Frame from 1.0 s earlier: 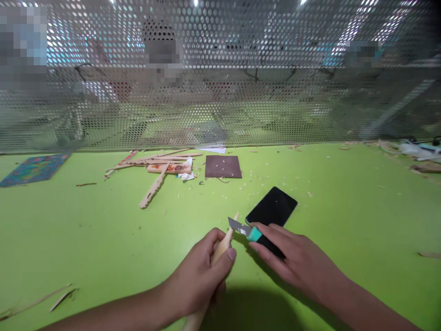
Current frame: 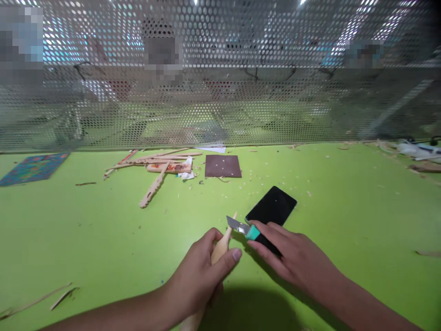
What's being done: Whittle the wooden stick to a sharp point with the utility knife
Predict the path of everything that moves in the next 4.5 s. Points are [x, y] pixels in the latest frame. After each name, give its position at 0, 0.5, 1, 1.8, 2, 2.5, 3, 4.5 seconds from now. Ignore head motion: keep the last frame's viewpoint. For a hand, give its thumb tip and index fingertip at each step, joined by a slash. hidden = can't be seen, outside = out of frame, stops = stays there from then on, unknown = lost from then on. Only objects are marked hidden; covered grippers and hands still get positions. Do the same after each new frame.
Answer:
black and teal utility knife: [261, 239] [254, 255] [262, 238] [254, 247] [262, 237] [255, 250] [257, 248] [255, 253]
right hand: [254, 244]/[248, 226] [245, 259]/[240, 241] [253, 245]/[250, 226] [248, 255]/[244, 231] [254, 243]/[249, 225] [247, 257]/[241, 237] [249, 253]/[243, 237] [248, 256]/[243, 236]

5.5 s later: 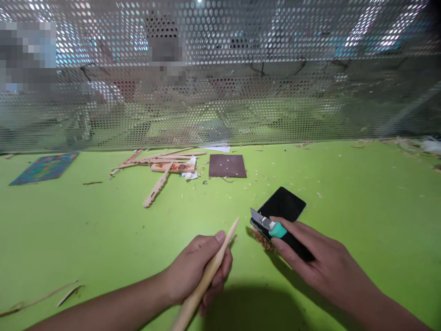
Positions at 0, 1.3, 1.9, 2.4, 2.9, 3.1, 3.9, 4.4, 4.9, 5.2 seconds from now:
pointed wooden stick: [207, 277] [205, 281] [205, 290] [204, 293] [205, 295] [205, 295] [209, 284] stops
black and teal utility knife: [286, 237] [284, 240] [273, 248] [264, 256] [264, 251] [266, 253] [267, 245] [263, 259] [267, 250] [263, 256]
left hand: [225, 231]/[224, 279] [234, 245]/[241, 256] [240, 240]/[241, 269] [245, 252]/[242, 244] [246, 252]/[242, 257] [250, 258]/[240, 256] [247, 251]/[234, 257] [248, 254]/[234, 258] [245, 249]/[237, 259] [245, 246]/[234, 262]
right hand: [278, 242]/[268, 223] [274, 245]/[264, 226] [266, 252]/[254, 230] [257, 259]/[248, 237] [259, 257]/[251, 232] [258, 256]/[249, 234] [262, 253]/[254, 229] [255, 264]/[246, 242] [260, 255]/[251, 232] [256, 262]/[248, 240]

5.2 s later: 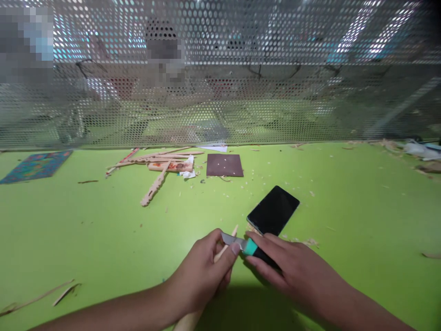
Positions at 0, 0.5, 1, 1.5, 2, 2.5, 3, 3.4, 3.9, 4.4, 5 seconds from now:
pointed wooden stick: [208, 279] [209, 278] [208, 276] [208, 277] [208, 277] [208, 276] [208, 276] [208, 276] [214, 279] [218, 273] [237, 266]
black and teal utility knife: [258, 253] [259, 254] [263, 242] [258, 257] [260, 257] [264, 243] [258, 254] [260, 251] [271, 234] [284, 246] hidden
left hand: [242, 242]/[231, 258] [243, 248]/[231, 257] [243, 247]/[228, 258] [247, 255]/[229, 255] [249, 255]/[230, 256] [244, 249]/[228, 258] [246, 252]/[230, 257] [244, 248]/[233, 256] [238, 239]/[232, 264] [235, 231]/[234, 240] [234, 220]/[234, 228]
right hand: [252, 258]/[244, 238] [251, 257]/[244, 238] [256, 248]/[249, 226] [251, 260]/[243, 239] [253, 262]/[244, 241] [257, 251]/[250, 227] [253, 260]/[245, 236] [253, 257]/[244, 236] [263, 238]/[255, 221] [260, 250]/[265, 257] unknown

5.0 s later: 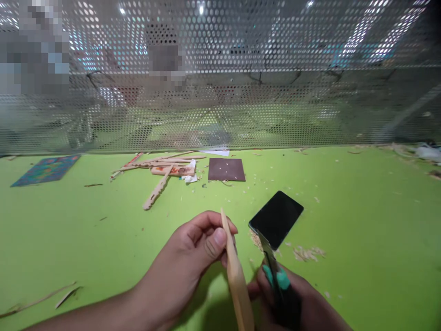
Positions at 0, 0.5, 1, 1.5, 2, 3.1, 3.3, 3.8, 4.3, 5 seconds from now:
pointed wooden stick: [236, 274] [243, 272] [248, 278] [254, 274] [229, 270] [211, 274] [211, 274] [214, 281] [221, 278] [222, 276]
black and teal utility knife: hidden hidden [287, 284] [285, 278] [297, 261] [277, 261] [276, 259] [272, 262] [266, 275] [265, 272]
left hand: [233, 226]/[234, 234] [220, 210]/[222, 219] [232, 220]/[228, 230] [262, 276]/[261, 262] [241, 244]/[236, 252] [225, 236]/[241, 276] [224, 232]/[238, 272] [240, 257]/[240, 281] [259, 279]/[246, 283] [258, 275]/[249, 275]

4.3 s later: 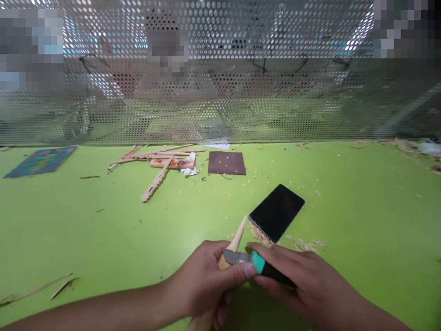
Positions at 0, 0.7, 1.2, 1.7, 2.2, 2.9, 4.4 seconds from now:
pointed wooden stick: [220, 270] [221, 268] [220, 264] [221, 267] [221, 263] [222, 268] [220, 260]
black and teal utility knife: [265, 268] [265, 264] [266, 255] [265, 265] [271, 246] [266, 266] [270, 243]
left hand: [259, 271]/[245, 275] [258, 266]/[249, 267] [250, 249]/[243, 270] [261, 274]/[248, 269] [251, 256]/[241, 274] [263, 271]/[261, 268] [248, 251]/[241, 260]
right hand: [262, 275]/[248, 248] [262, 271]/[248, 245] [262, 264]/[252, 232] [260, 272]/[245, 245] [265, 256]/[255, 223] [261, 277]/[246, 248] [264, 252]/[252, 225]

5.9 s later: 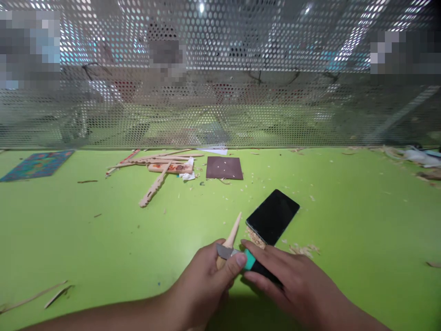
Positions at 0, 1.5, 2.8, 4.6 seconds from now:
black and teal utility knife: [257, 266] [260, 265] [271, 250] [284, 264]
left hand: [252, 258]/[237, 271] [253, 267]/[245, 268] [239, 253]/[236, 252] [240, 255]/[233, 256]
right hand: [252, 273]/[241, 247] [256, 274]/[244, 255] [264, 255]/[252, 233] [300, 209]/[280, 195]

